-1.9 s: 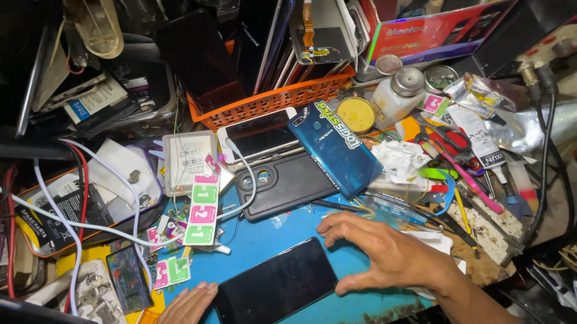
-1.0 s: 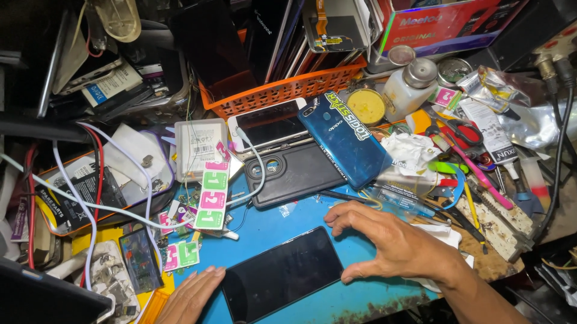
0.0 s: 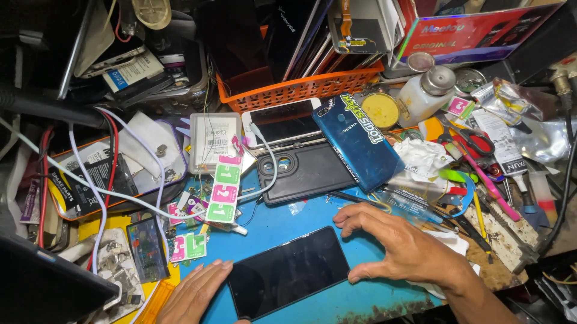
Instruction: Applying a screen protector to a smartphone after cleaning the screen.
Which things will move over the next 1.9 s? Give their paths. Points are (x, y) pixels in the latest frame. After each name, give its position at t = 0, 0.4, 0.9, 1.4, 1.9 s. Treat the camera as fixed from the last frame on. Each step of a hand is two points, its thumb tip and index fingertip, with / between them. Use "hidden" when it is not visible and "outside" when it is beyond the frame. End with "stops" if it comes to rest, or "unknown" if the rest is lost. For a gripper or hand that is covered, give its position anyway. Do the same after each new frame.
left hand: (246, 323)/(231, 261) (250, 318)/(230, 261) outside/(234, 260) outside/(239, 272) outside/(242, 276)
right hand: (350, 282)/(344, 242) (350, 281)/(347, 241) (354, 256)/(344, 232) (394, 226)/(397, 218) (423, 191)/(424, 180)

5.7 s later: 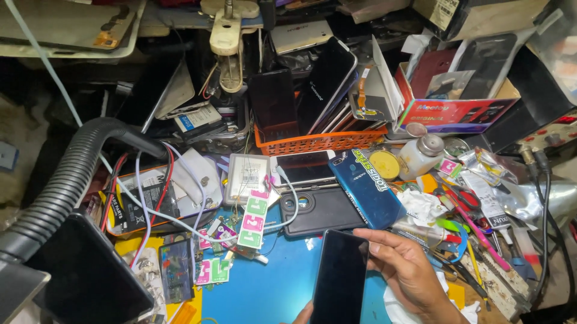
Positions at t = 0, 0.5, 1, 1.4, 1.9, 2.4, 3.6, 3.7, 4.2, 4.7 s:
black smartphone: (341, 279) (322, 286) (297, 287) (297, 288) (295, 289) (303, 286) (295, 290) (294, 289) (295, 299) (295, 299)
right hand: (370, 246)/(356, 231) (366, 259)/(352, 231) (332, 323)/(332, 257) (308, 323)/(317, 255) outside/(311, 255) outside/(344, 256) (307, 323)/(305, 258) outside/(310, 254) (327, 323)/(325, 262) (362, 272)/(353, 261)

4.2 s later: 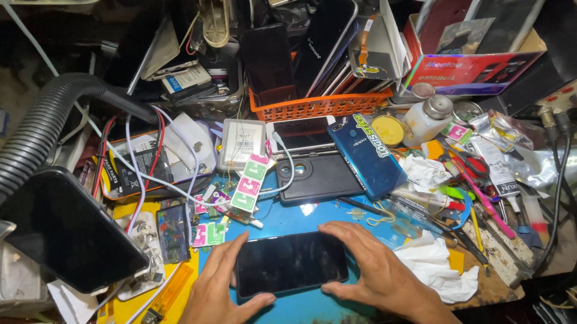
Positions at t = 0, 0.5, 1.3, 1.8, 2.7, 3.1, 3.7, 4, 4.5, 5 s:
black smartphone: (291, 264) (293, 265) (292, 265) (293, 267) (303, 270) (304, 269) (303, 269) (303, 269) (305, 268) (309, 265)
left hand: (275, 294)/(248, 230) (275, 295)/(250, 240) (277, 298)/(254, 240) (278, 301)/(258, 243) (307, 298)/(263, 275) (308, 299)/(263, 274) (309, 299)/(263, 273) (309, 300)/(263, 273) (277, 287)/(266, 261) (267, 285)/(270, 262)
right hand: (322, 288)/(321, 229) (359, 238)/(350, 228) (335, 232)/(330, 231) (362, 292)/(350, 279) (365, 270)/(351, 252) (365, 270)/(351, 252) (364, 269)/(351, 251) (362, 271)/(349, 251) (356, 257)/(350, 235) (346, 231)/(334, 220)

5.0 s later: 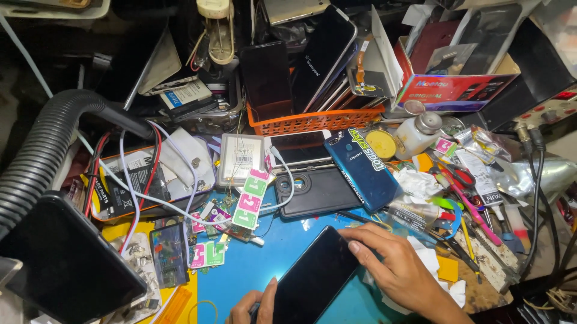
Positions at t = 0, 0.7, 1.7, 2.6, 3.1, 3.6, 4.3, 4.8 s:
left hand: (269, 303)/(272, 278) (262, 295)/(267, 277) (306, 318)/(268, 267) (306, 322)/(290, 258) (323, 318)/(311, 258) (328, 316)/(312, 257) (327, 316)/(311, 257) (320, 323)/(301, 253)
right hand: (352, 245)/(337, 235) (362, 237)/(343, 220) (361, 254)/(344, 231) (355, 251)/(344, 255) (354, 252)/(344, 261) (354, 252)/(345, 261) (353, 251)/(346, 260) (381, 258)/(373, 250)

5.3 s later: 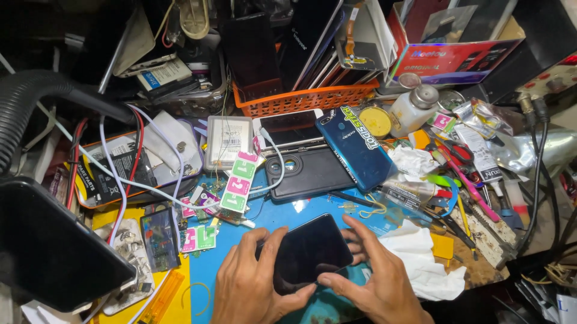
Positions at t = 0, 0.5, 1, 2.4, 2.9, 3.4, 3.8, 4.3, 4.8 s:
black smartphone: (307, 256) (303, 248) (291, 258) stops
left hand: (311, 280)/(284, 230) (315, 269)/(286, 219) (301, 236)/(294, 238) (305, 244)/(302, 228) (307, 245)/(302, 231) (306, 245)/(303, 229) (306, 246)/(300, 231) stops
right hand: (324, 276)/(346, 216) (317, 239)/(322, 209) (350, 214)/(337, 209) (347, 211)/(334, 215) (348, 210)/(336, 217) stops

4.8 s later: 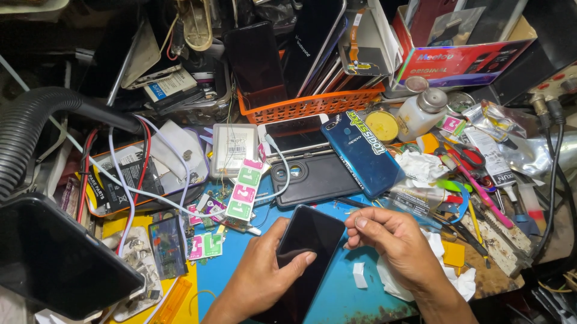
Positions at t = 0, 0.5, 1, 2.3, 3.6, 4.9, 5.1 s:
black smartphone: (300, 265) (300, 265) (299, 265) (294, 266) (303, 245) (329, 241) (325, 242)
left hand: (313, 254)/(305, 241) (312, 253)/(304, 242) (311, 253)/(307, 239) (304, 237)/(292, 241) (316, 200)/(316, 191) (290, 196)/(307, 182) (290, 198)/(306, 183)
right hand: (357, 220)/(346, 227) (357, 220)/(344, 226) (356, 219)/(344, 225) (342, 228)/(337, 210) (320, 221)/(311, 191) (335, 200)/(319, 185) (332, 201)/(318, 188)

